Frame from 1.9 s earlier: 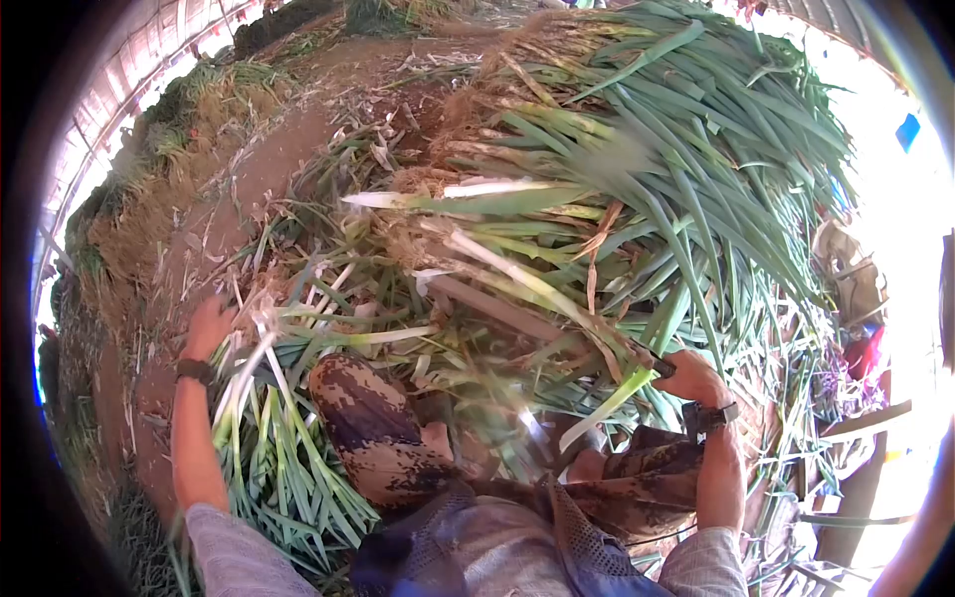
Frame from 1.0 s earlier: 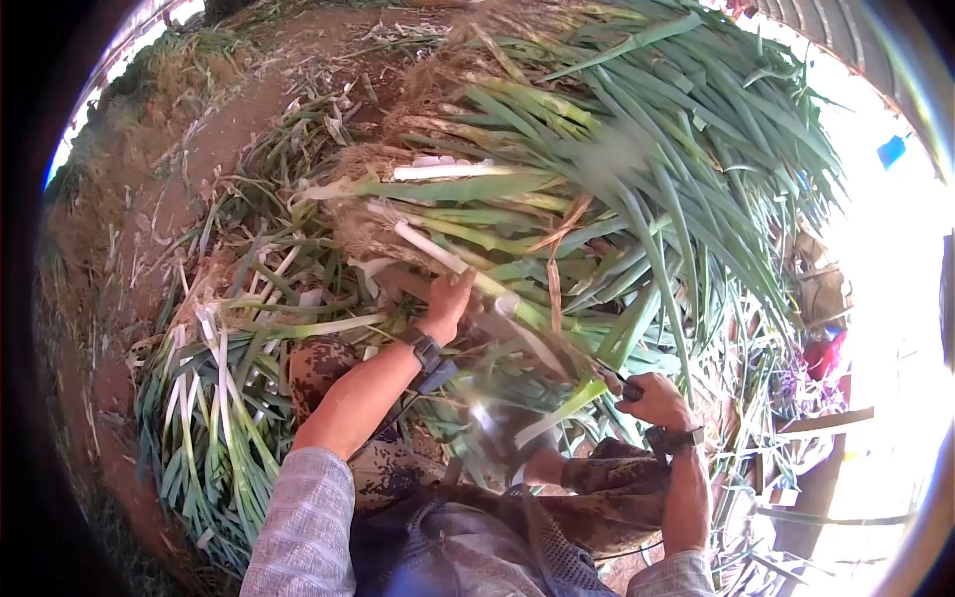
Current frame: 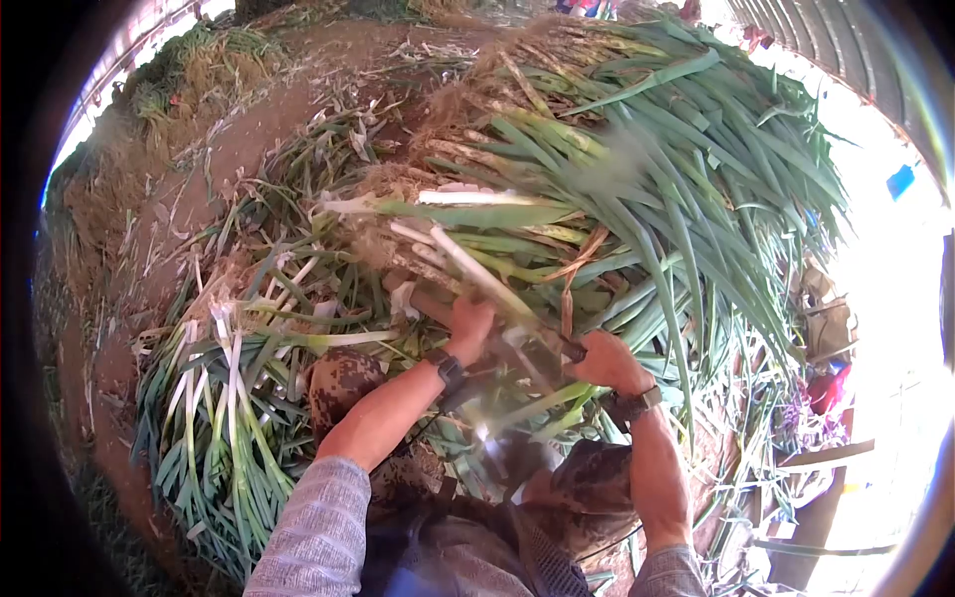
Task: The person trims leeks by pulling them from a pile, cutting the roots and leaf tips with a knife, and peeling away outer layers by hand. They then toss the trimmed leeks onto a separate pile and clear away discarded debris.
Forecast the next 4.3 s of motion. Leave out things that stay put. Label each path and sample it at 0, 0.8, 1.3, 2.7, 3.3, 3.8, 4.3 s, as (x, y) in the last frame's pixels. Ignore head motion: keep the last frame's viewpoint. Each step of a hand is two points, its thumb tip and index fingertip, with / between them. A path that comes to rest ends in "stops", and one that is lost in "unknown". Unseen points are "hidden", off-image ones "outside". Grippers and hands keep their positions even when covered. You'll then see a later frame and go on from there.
black-handled trimming tool: (555, 343) (578, 360) (569, 352) (502, 358) (503, 363) (571, 360) (561, 362)
leek with a thick white stem: (516, 306) (527, 298) (497, 307) (408, 305) (188, 160) (255, 408) (255, 408)
left hand: (494, 295)/(496, 296) (492, 258)/(496, 265) (430, 237)/(455, 236) (346, 222)/(375, 235) (203, 123)/(206, 119) (277, 267)/(280, 265) (479, 320)/(485, 321)
right hand: (569, 358)/(580, 347) (586, 381)/(598, 370) (575, 379)/(585, 367) (525, 376)/(531, 362) (536, 389)/(537, 377) (586, 386)/(598, 375) (574, 382)/(589, 372)

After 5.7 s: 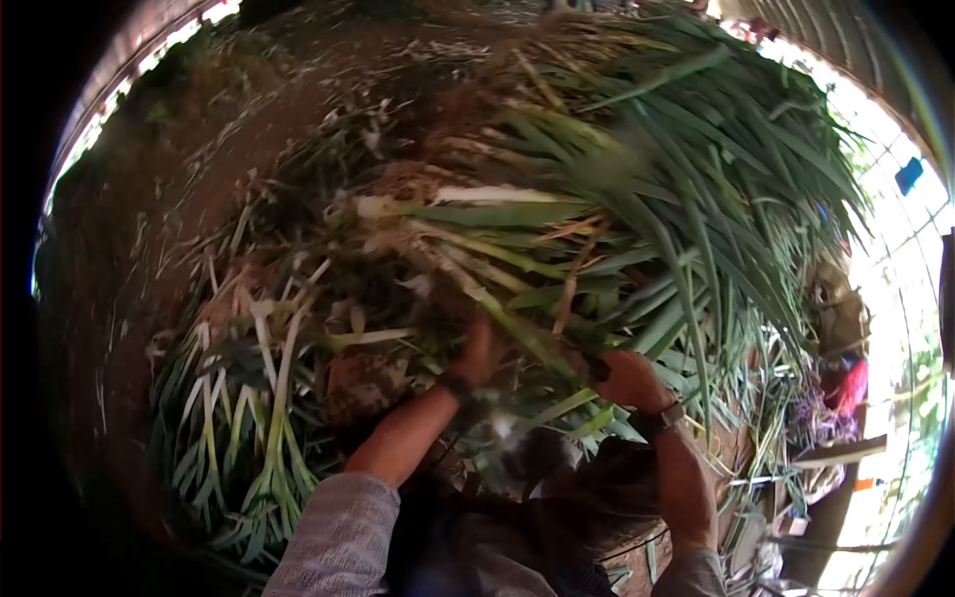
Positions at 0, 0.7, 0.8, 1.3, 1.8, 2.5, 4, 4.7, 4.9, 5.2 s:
black-handled trimming tool: (576, 360) (522, 325) (518, 324) (528, 348) (524, 352) (579, 348) (579, 344) (551, 348) (545, 362) (542, 374)
leek with long green leaves: (516, 325) (520, 339) (519, 338) (508, 355) (489, 355) (159, 177) (227, 376) stops
slender leek: hidden hidden hidden hidden (553, 308) (553, 308) (550, 306) (527, 341) (544, 384) (532, 392)
left hand: (485, 299)/(504, 294) (509, 326)/(524, 326) (511, 326)/(525, 327) (503, 340)/(516, 339) (486, 365)/(492, 361) (151, 114)/(153, 128) (509, 288)/(511, 283) (526, 338)/(529, 331) (534, 366)/(536, 361) (528, 369)/(529, 367)
right hand: (589, 366)/(598, 365) (535, 342)/(548, 332) (532, 340)/(544, 330) (544, 361)/(554, 349) (539, 368)/(538, 343) (589, 367)/(608, 354) (591, 356)/(601, 350) (571, 364)/(581, 352) (565, 373)/(573, 362) (559, 386)/(566, 371)

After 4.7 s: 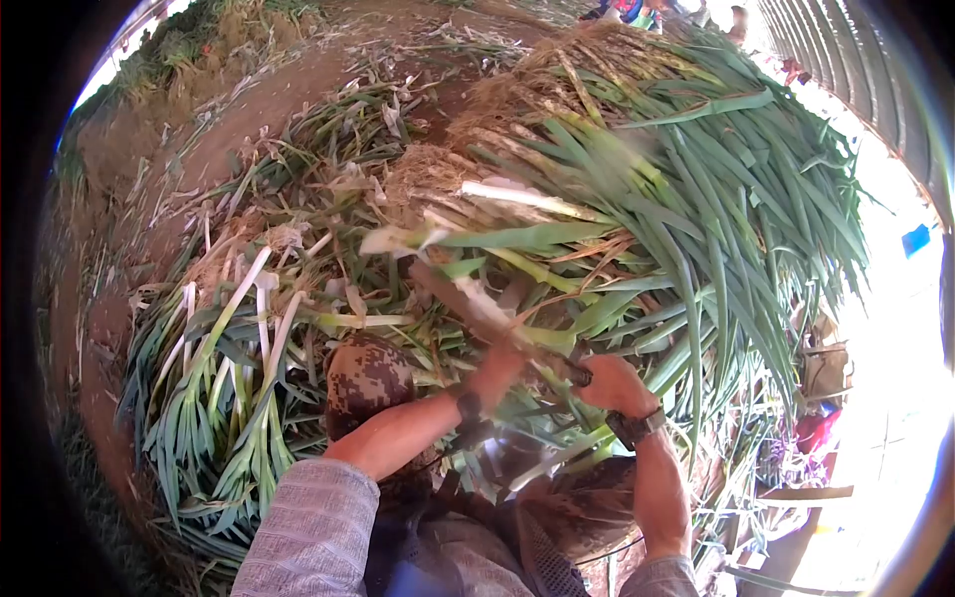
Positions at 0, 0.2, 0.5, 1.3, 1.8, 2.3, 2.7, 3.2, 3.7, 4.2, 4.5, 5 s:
black-handled trimming tool: (555, 363) (546, 376) (542, 388) (521, 384) (498, 383) (516, 403) (536, 395) (610, 366) (655, 349) (655, 352) (659, 358) (659, 379)
slender leek: (530, 351) (540, 397) (528, 404) (503, 402) (489, 407) (475, 392) (259, 268) (152, 306) hidden hidden hidden hidden
bunch of untrimmed leeks: hidden hidden hidden hidden hidden hidden hidden (623, 204) (623, 204) (636, 198) (622, 211) (609, 271)
left hand: (528, 348)/(531, 340) (532, 377)/(533, 371) (527, 380)/(526, 377) (498, 380)/(496, 376) (495, 401)/(488, 383) (483, 369)/(477, 365) (260, 122)/(258, 169) (167, 287)/(157, 260) (565, 142)/(561, 121) (640, 143)/(632, 121) (630, 170)/(600, 172) (617, 225)/(610, 193)
right hand: (574, 382)/(584, 371) (566, 390)/(574, 380) (559, 403)/(566, 388) (543, 397)/(545, 385) (521, 398)/(525, 384) (540, 421)/(543, 401) (558, 410)/(562, 393) (612, 395)/(621, 377) (656, 381)/(654, 371) (656, 377)/(654, 367) (658, 387)/(656, 377) (652, 413)/(651, 401)

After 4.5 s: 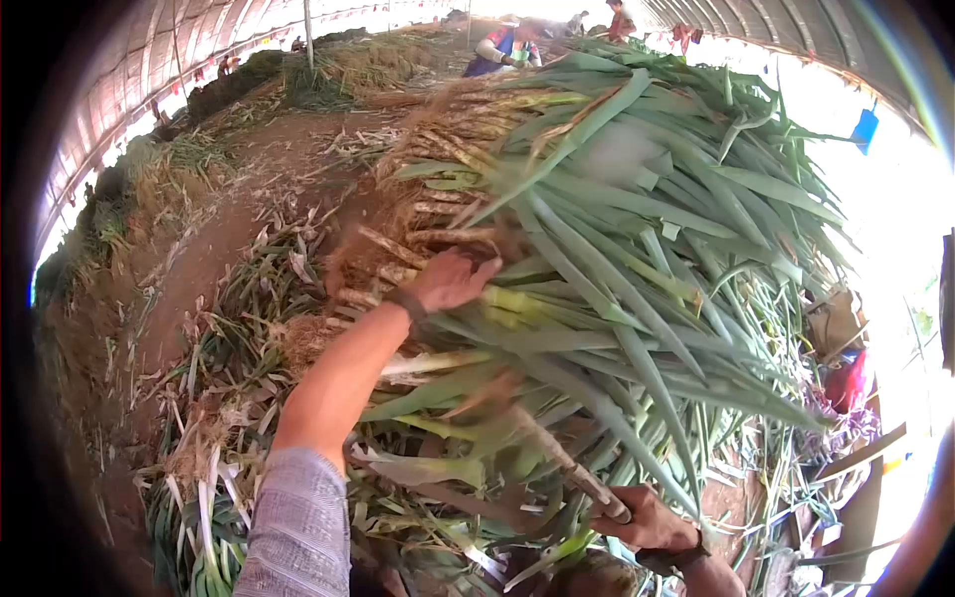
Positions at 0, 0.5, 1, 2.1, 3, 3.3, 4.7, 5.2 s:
black-handled trimming tool: (591, 487) (579, 531) (625, 526) outside outside (572, 592) (567, 590) (535, 593)
bunch of untrimmed leeks: (522, 309) (511, 401) (518, 391) hidden hidden hidden hidden hidden
leek with a thin pale stem: hidden hidden (545, 266) (469, 475) (492, 514) (505, 545) (509, 546) (502, 577)
thick leafy leek: hidden hidden (561, 251) (476, 446) (479, 480) (458, 471) stops
left hand: (501, 270)/(477, 279) (488, 361)/(475, 318) (548, 226)/(538, 221) (464, 480)/(455, 471) (496, 498)/(491, 498) (504, 538)/(509, 518) (423, 472)/(434, 458) (462, 539)/(476, 523)
right hand: (593, 524)/(596, 506) (573, 571)/(575, 553) (602, 583)/(604, 539) outside outside outside outside/(593, 596) outside/(567, 596)

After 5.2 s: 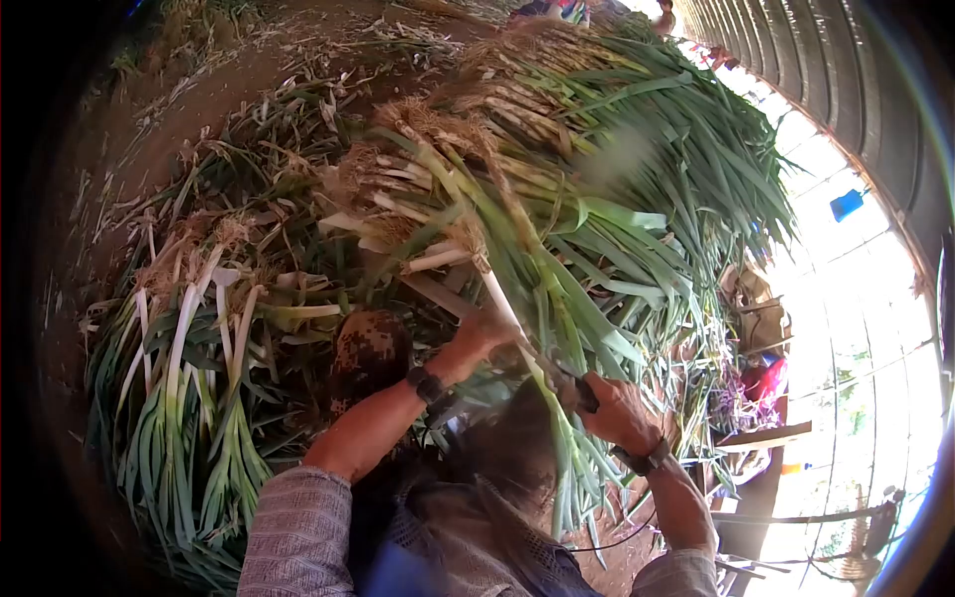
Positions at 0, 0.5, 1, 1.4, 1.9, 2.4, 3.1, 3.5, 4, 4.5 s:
black-handled trimming tool: (566, 382) (568, 355) (602, 322) (591, 292) (583, 274) (607, 350) (599, 322) (600, 307) (601, 330) (611, 367)
leek with a thin pale stem: (534, 370) (536, 382) (484, 325) (498, 289) (494, 253) (517, 297) (518, 327) (517, 314) (523, 323) (340, 166)
thick leafy leek: (537, 257) (537, 257) (537, 257) (537, 257) (527, 222) (557, 293) (560, 311) (553, 309) (533, 326) (343, 149)
left hand: (512, 323)/(518, 318) (512, 327)/(522, 332) (481, 231)/(484, 238) (509, 220)/(511, 220) (504, 186)/(500, 188) (536, 239)/(540, 250) (527, 247)/(534, 260) (520, 245)/(531, 265) (503, 237)/(535, 265) (279, 54)/(293, 72)
right hand: (576, 390)/(592, 385) (575, 370)/(590, 365) (612, 344)/(626, 337) (602, 313)/(614, 307) (586, 284)/(597, 277) (609, 361)/(625, 362) (611, 328)/(618, 323) (613, 319)/(613, 299) (618, 339)/(621, 337) (621, 386)/(631, 380)

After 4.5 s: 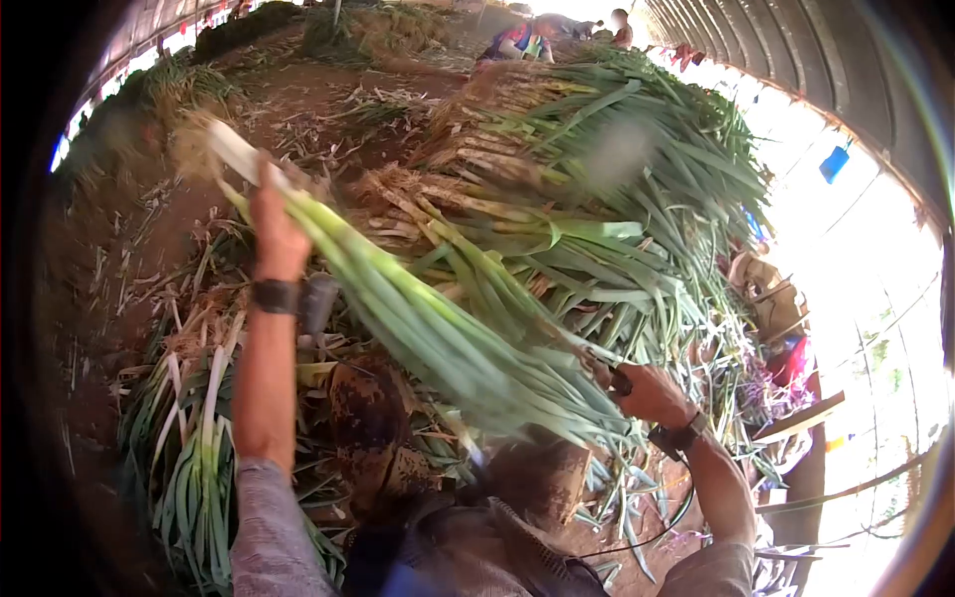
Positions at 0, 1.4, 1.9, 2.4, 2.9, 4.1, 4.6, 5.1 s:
black-handled trimming tool: (600, 372) (579, 290) (591, 319) (564, 379) (569, 400) (536, 354) (523, 328) (509, 280)
leek with a thin pale stem: (310, 231) (207, 433) stops
long leek with a yellowish stem: hidden (462, 250) (491, 277) (489, 337) (484, 345) (496, 376) (474, 384) (430, 306)
leek with green outer leaves: hidden (442, 239) (454, 257) (456, 237) stops
left hand: (265, 150)/(279, 163) (469, 240)/(467, 247) (518, 312)/(519, 305) (503, 355)/(515, 349) (501, 371)/(500, 367) (472, 344)/(490, 344) (448, 337)/(470, 340) (415, 249)/(420, 253)
right hand: (612, 388)/(622, 382) (597, 303)/(602, 297) (602, 341)/(611, 326) (573, 384)/(585, 382) (576, 410)/(586, 407) (540, 370)/(553, 360) (532, 348)/(539, 336) (526, 290)/(529, 282)

